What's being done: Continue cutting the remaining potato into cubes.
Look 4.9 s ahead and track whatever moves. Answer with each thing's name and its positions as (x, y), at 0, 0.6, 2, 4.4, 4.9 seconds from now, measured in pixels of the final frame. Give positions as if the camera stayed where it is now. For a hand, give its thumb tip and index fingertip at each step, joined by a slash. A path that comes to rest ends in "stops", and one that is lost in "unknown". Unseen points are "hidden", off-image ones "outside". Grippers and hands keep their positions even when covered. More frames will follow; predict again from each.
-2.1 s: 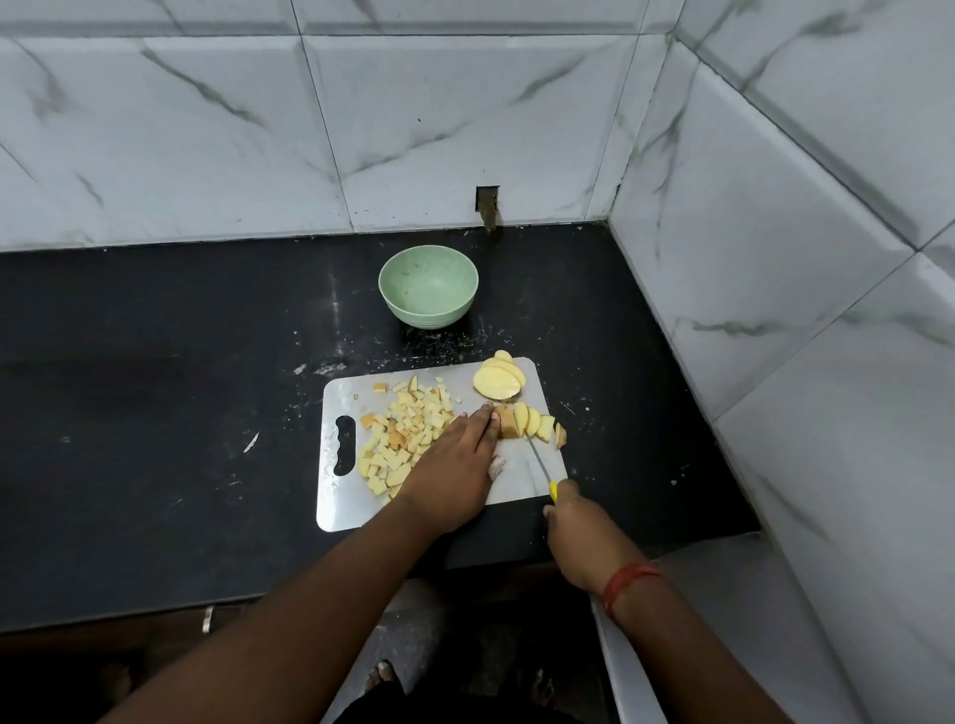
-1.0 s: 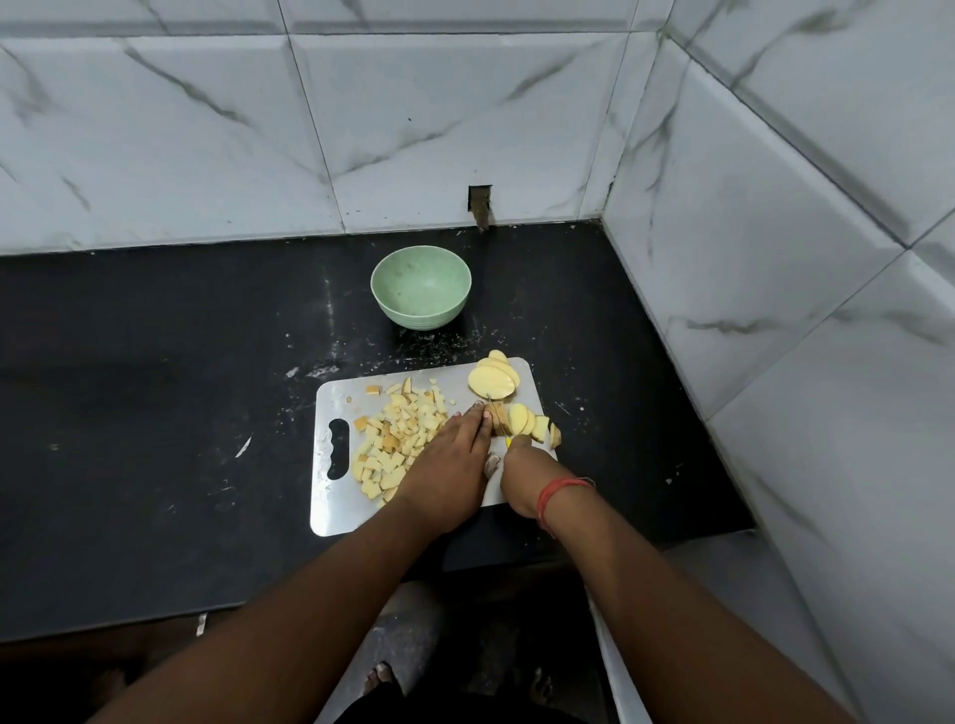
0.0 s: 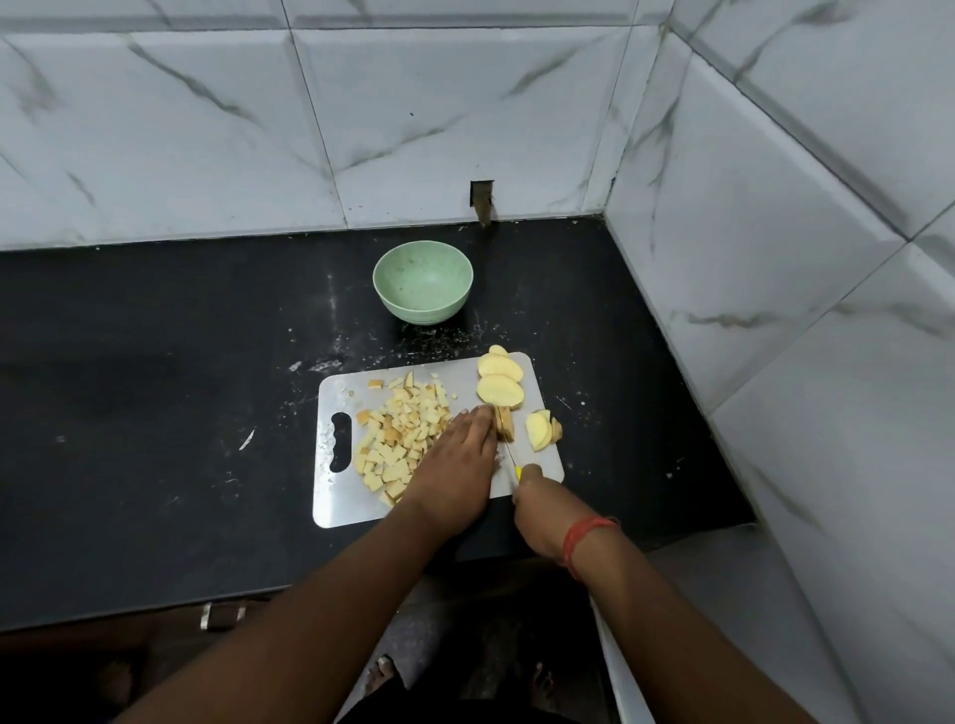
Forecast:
brown-skinned potato chunk: (498, 422) (495, 423) (492, 426) (495, 440) (504, 442)
left hand: (491, 446)/(489, 402) (489, 452)/(488, 411) (489, 465)/(481, 429) (489, 460)/(478, 427) (489, 473)/(505, 435)
right hand: (525, 497)/(528, 481) (544, 497)/(548, 485) (511, 477)/(519, 460) (542, 459)/(524, 480) (543, 453)/(521, 480)

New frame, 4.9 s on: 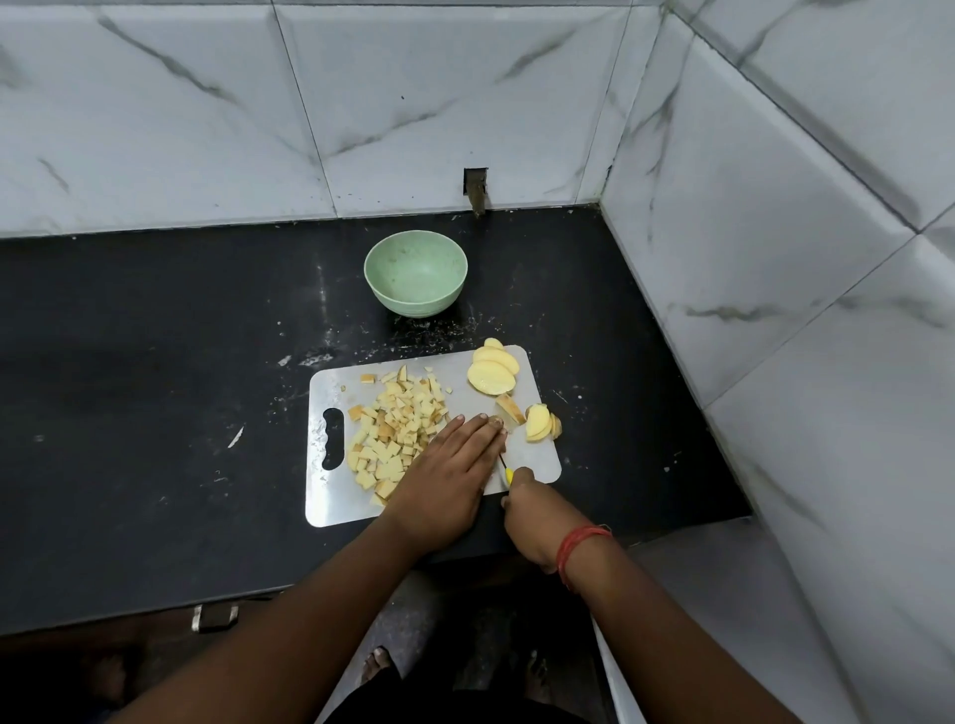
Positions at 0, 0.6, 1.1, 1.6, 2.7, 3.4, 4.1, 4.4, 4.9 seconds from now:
yellow-handled knife: (506, 469) (511, 480) (553, 483) (531, 384) (506, 399) (533, 403) (526, 464) (528, 475) (520, 470)
left hand: (485, 469)/(501, 430) (481, 470)/(497, 429) (486, 473)/(497, 428) (489, 473)/(492, 435) (490, 477)/(496, 436) (491, 483)/(501, 451) (487, 479)/(494, 445) stops
right hand: (541, 448)/(518, 476) (540, 475)/(522, 520) (558, 518)/(563, 521) (533, 416)/(542, 400) (502, 421)/(510, 427) (529, 423)/(535, 427) (529, 491)/(534, 494) (531, 499)/(536, 502) (525, 494)/(533, 500)

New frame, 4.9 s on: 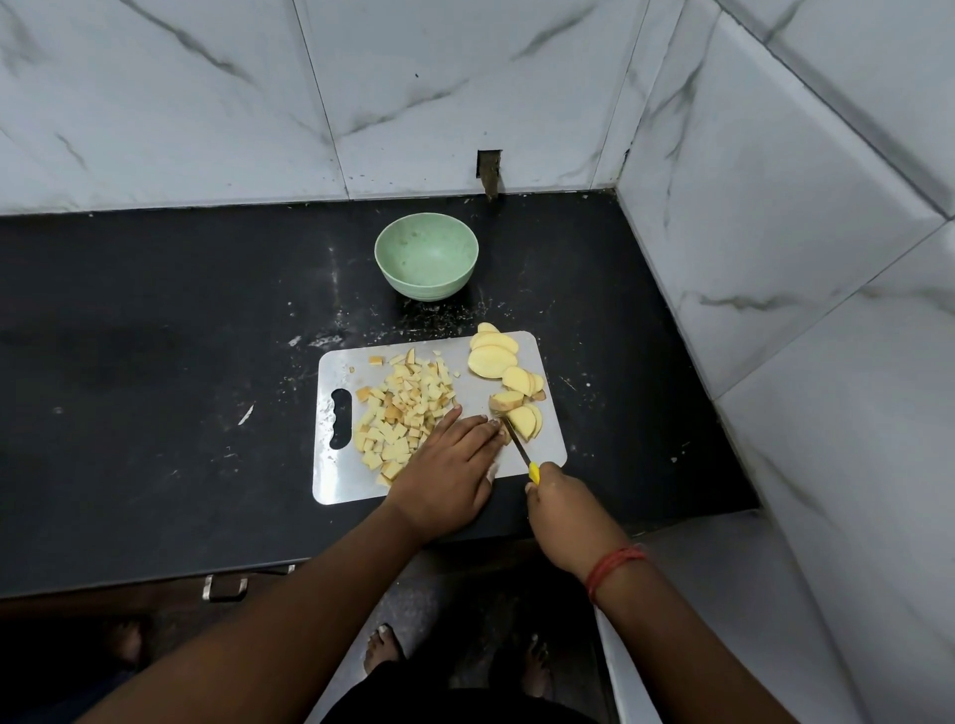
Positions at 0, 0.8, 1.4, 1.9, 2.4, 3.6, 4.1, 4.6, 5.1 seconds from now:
yellow-handled knife: (525, 455) (558, 475) (547, 456) (542, 456) (526, 450) (518, 452) (560, 450) (574, 439) (559, 446)
brown-skinned potato chunk: (501, 431) (502, 427) (504, 425) (503, 424) (499, 421) (496, 418) (485, 415) (475, 411) (464, 407)
left hand: (490, 463)/(499, 431) (488, 468)/(496, 431) (494, 461)/(493, 423) (495, 462)/(495, 425) (493, 461)/(497, 425) (486, 462)/(491, 426) (509, 461)/(511, 428) (492, 455)/(488, 418) (518, 462)/(507, 426)
right hand: (530, 479)/(537, 485) (563, 504)/(574, 520) (554, 482)/(562, 495) (547, 481)/(553, 491) (537, 490)/(545, 479) (534, 499)/(539, 475) (561, 479)/(568, 493) (576, 464)/(582, 480) (564, 476)/(575, 486)

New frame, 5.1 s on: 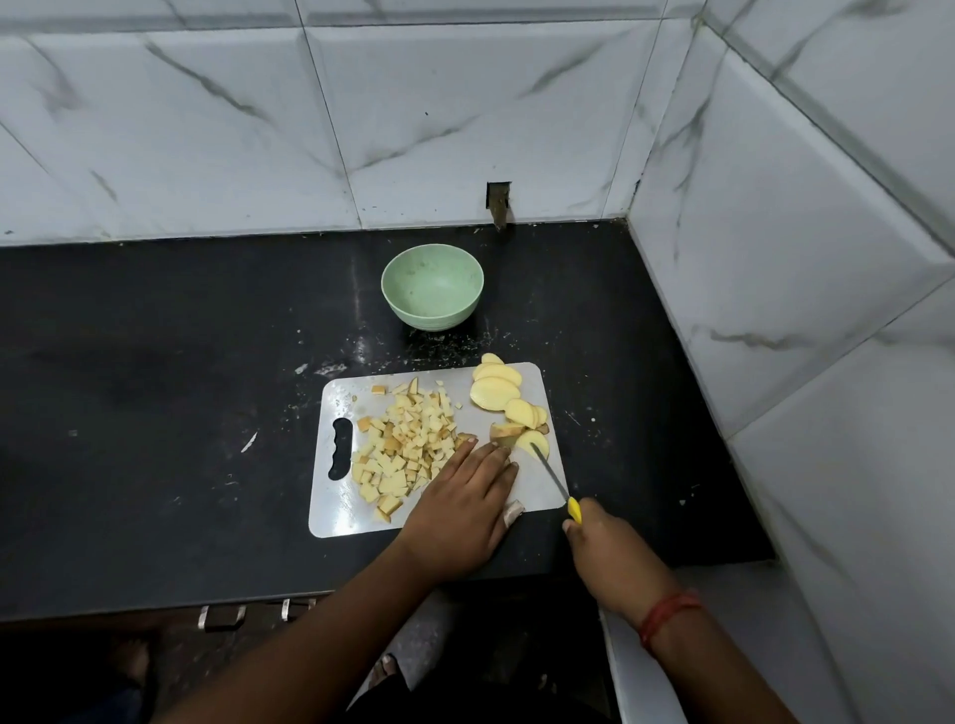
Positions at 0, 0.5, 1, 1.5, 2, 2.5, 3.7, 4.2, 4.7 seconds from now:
yellow-handled knife: (560, 485) (530, 490) (530, 502) (526, 491) (517, 486) (527, 496) (518, 437) (503, 437) (510, 438)
half-round potato slice: (525, 445) (502, 463) (504, 459) (501, 458) (501, 457) (511, 465) stops
left hand: (516, 501)/(508, 461) (501, 504)/(495, 469) (499, 501)/(495, 467) (495, 503)/(496, 470) (493, 502)/(493, 473) (500, 511)/(503, 475) (496, 505)/(493, 465) stops
right hand: (564, 517)/(575, 528) (533, 518)/(543, 528) (540, 540)/(546, 538) (531, 520)/(540, 527) (529, 524)/(535, 511) (536, 535)/(544, 521) (512, 476)/(531, 467) (517, 471)/(505, 439) (518, 469)/(523, 459)

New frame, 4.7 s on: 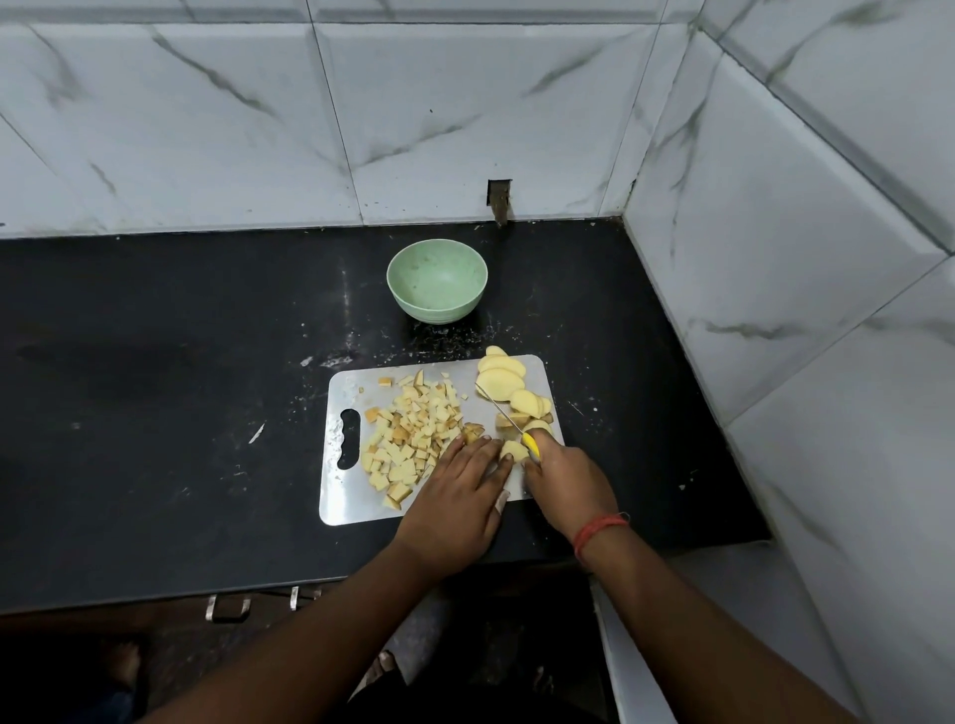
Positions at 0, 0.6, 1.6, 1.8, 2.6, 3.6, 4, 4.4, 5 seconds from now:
yellow-handled knife: (516, 427) (522, 435) (532, 478) (544, 507) (523, 476) (573, 452) (554, 454) (550, 468) (537, 448)
left hand: (502, 488)/(506, 453) (500, 488)/(505, 452) (502, 490)/(503, 453) (501, 493)/(505, 455) (496, 491)/(498, 453) (499, 472)/(498, 429) (514, 477)/(510, 435) (511, 469)/(502, 445) (504, 472)/(499, 438)
right hand: (525, 457)/(530, 447) (526, 455)/(530, 442) (543, 529)/(546, 512) (554, 554)/(555, 554) (530, 521)/(534, 509) (573, 479)/(577, 498) (555, 482)/(563, 495) (552, 491)/(558, 504) (542, 472)/(549, 480)

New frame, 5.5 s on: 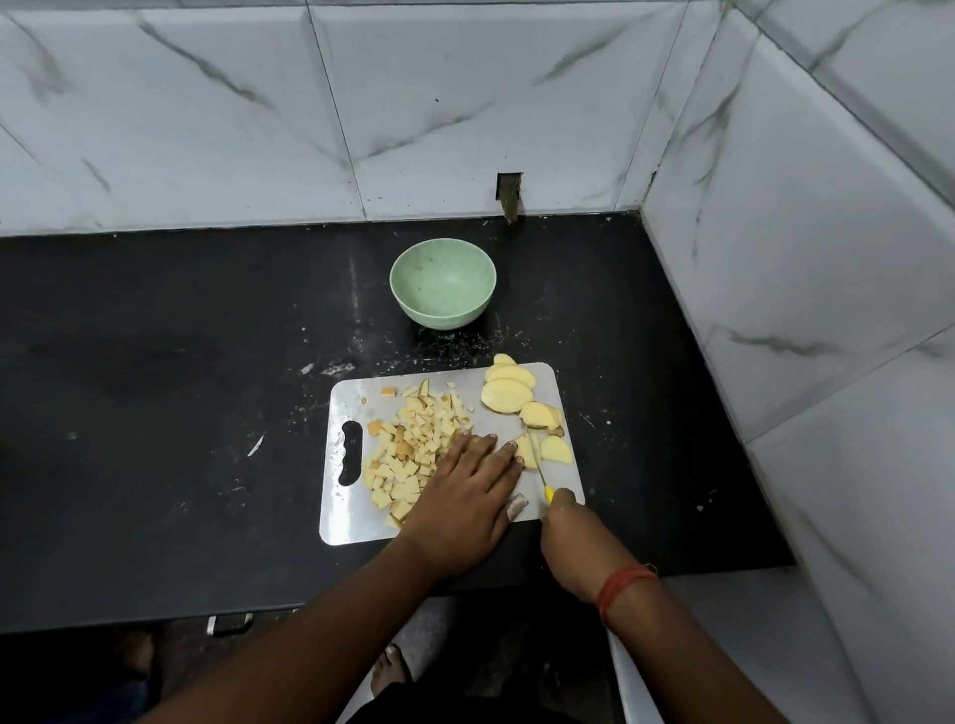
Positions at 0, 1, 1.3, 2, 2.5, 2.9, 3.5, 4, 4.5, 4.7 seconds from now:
yellow-handled knife: (542, 476) (539, 473) (530, 465) (547, 495) (526, 470) (540, 510) (550, 488) (554, 498) (560, 460) (562, 462)
left hand: (519, 497)/(513, 460) (510, 489)/(504, 449) (507, 487)/(504, 447) (507, 487)/(503, 444) (505, 485)/(501, 443) (506, 486)/(503, 446) (506, 487)/(506, 448) (498, 504)/(526, 458) stops
right hand: (559, 521)/(559, 501) (545, 504)/(552, 505) (545, 506)/(549, 491) (549, 526)/(555, 534) (532, 481)/(526, 488) (545, 546)/(552, 557) (558, 530)/(562, 523) (554, 529)/(560, 534) (581, 494)/(582, 477) (578, 491)/(582, 482)

